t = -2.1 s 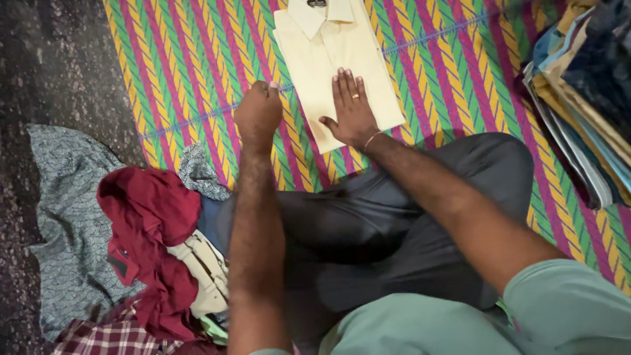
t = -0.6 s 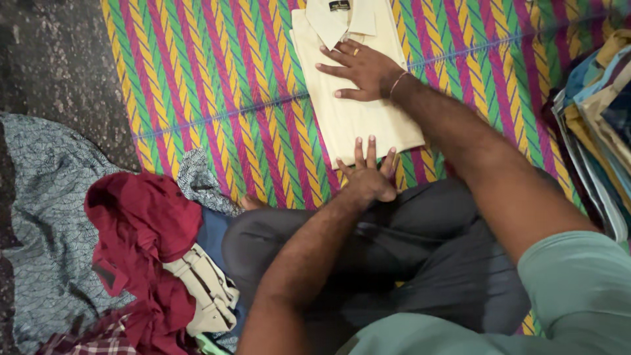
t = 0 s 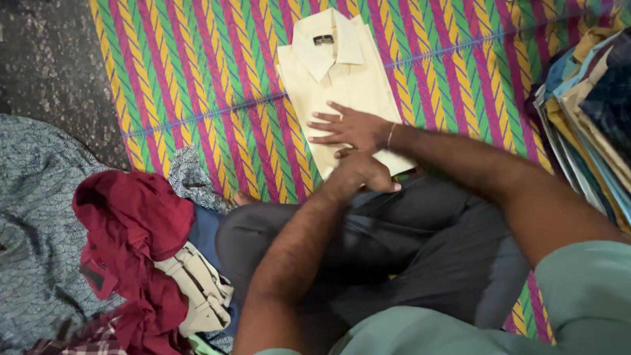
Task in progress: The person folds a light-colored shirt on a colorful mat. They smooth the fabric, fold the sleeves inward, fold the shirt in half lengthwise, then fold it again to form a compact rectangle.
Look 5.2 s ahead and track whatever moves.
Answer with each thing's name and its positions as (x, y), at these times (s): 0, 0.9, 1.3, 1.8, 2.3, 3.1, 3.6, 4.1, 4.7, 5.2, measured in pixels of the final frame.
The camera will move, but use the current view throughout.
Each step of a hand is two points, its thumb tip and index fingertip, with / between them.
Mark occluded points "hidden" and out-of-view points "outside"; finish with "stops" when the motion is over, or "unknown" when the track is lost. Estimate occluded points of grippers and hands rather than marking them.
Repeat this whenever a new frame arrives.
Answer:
left hand: (394, 183)/(383, 170) (338, 95)/(306, 78) (305, 70)/(263, 59) (321, 49)/(292, 23) (317, 44)/(294, 20) (304, 43)/(281, 21) (299, 45)/(277, 21) (298, 46)/(274, 21) (298, 47)/(261, 27) (321, 140)/(297, 127)
right hand: (334, 152)/(311, 131) (340, 83)/(346, 54) (367, 49)/(366, 18) (318, 48)/(314, 19) (313, 40)/(316, 2) (308, 39)/(299, 12) (299, 42)/(305, 4) (303, 26)/outside (360, 158)/(352, 111) (376, 175)/(360, 156)

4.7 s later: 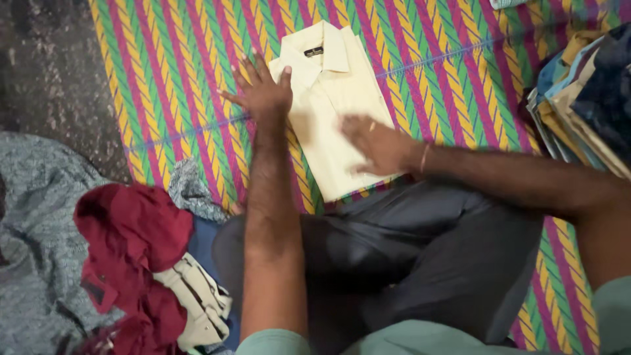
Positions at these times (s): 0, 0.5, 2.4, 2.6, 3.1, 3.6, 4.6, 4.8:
cream collared shirt: (336, 112) (336, 112) (337, 101) (314, 119) (306, 106) stops
left hand: (287, 68)/(253, 52) (312, 154)/(290, 142) (242, 106)/(251, 104) (233, 116)/(225, 120) (255, 93)/(241, 88) (265, 90)/(245, 85) (274, 121)/(239, 85) (267, 121)/(236, 87)
right hand: (350, 170)/(340, 125) (369, 187)/(352, 169) unknown

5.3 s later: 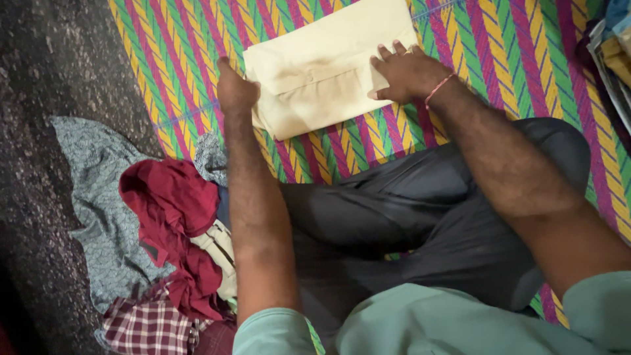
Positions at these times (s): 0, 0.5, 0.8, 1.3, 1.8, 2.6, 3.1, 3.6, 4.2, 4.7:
left hand: (257, 80)/(222, 55) (269, 83)/(251, 76) (268, 76)/(246, 71) (263, 74)/(260, 83) (273, 88)/(264, 80) (271, 84)/(256, 97) (271, 82)/(261, 84) (282, 84)/(243, 65) (276, 80)/(262, 85) (278, 80)/(259, 74)
right hand: (375, 96)/(374, 56) (369, 63)/(367, 48) (373, 55)/(370, 44) (373, 51)/(374, 45) (378, 43)/(376, 44) (375, 45)/(384, 40) (399, 30)/(399, 32) (388, 38)/(398, 33) (388, 33)/(397, 30) (378, 42)/(376, 26)

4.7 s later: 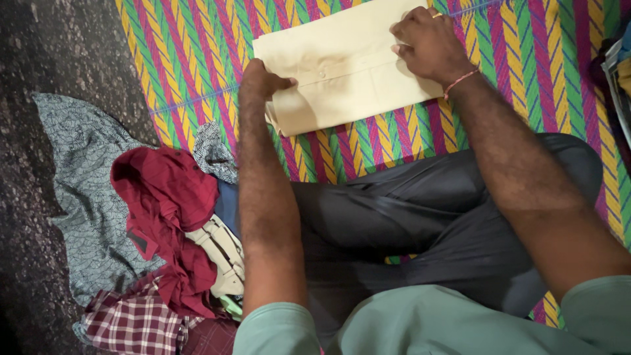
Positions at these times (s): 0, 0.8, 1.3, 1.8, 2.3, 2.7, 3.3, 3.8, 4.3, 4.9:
left hand: (293, 81)/(274, 74) (361, 67)/(349, 34) (366, 65)/(344, 29) (336, 52)/(308, 23) (307, 44)/(272, 27) (346, 37)/(322, 8) (306, 37)/(274, 21) (335, 33)/(306, 5) (334, 51)/(323, 21) (327, 72)/(317, 62)
right hand: (397, 50)/(395, 34) (365, 64)/(355, 32) (383, 32)/outside (348, 53)/(350, 17) (381, 13)/outside (358, 43)/(360, 4) (380, 12)/outside (368, 27)/outside (374, 31)/outside (378, 35)/(380, 24)

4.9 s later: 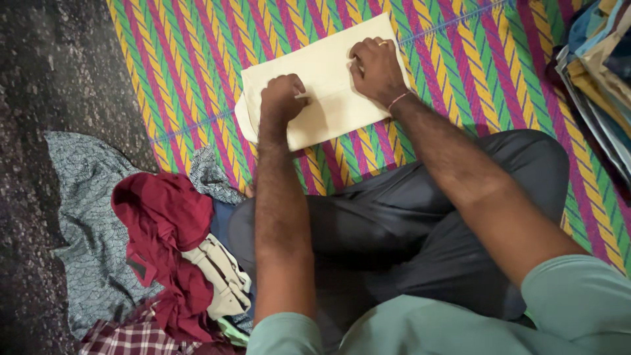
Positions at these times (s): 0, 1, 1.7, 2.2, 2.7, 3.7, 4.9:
left hand: (309, 100)/(300, 92) (308, 99)/(297, 95) (286, 106)/(272, 102) (274, 107)/(256, 110) (277, 134)/(262, 139) (269, 143)/(264, 146) (309, 100)/(297, 93)
right hand: (352, 66)/(353, 56) (346, 81)/(356, 75) (344, 69)/(365, 73) (369, 44)/(381, 62) (384, 39)/(394, 50) (380, 44)/(385, 53) (341, 87)/(348, 80)

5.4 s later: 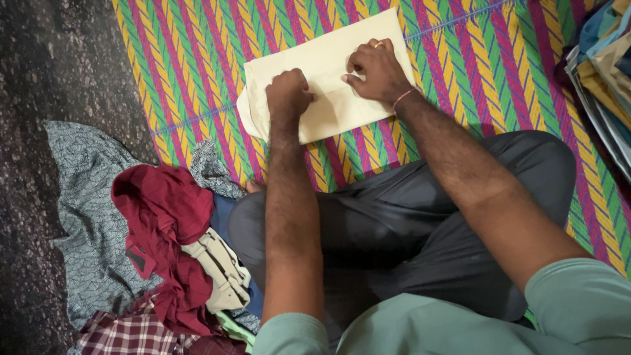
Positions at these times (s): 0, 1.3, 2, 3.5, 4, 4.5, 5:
left hand: (313, 98)/(302, 87) (324, 76)/(312, 51) (298, 70)/(283, 52) (326, 66)/(305, 40) (324, 51)/(289, 29) (328, 65)/(308, 39) (298, 57)/(264, 46)
right hand: (344, 81)/(353, 73) (331, 84)/(322, 56) (358, 41)/(371, 11) (335, 64)/(333, 34) (347, 45)/(355, 10) (343, 50)/(349, 20) (366, 30)/outside

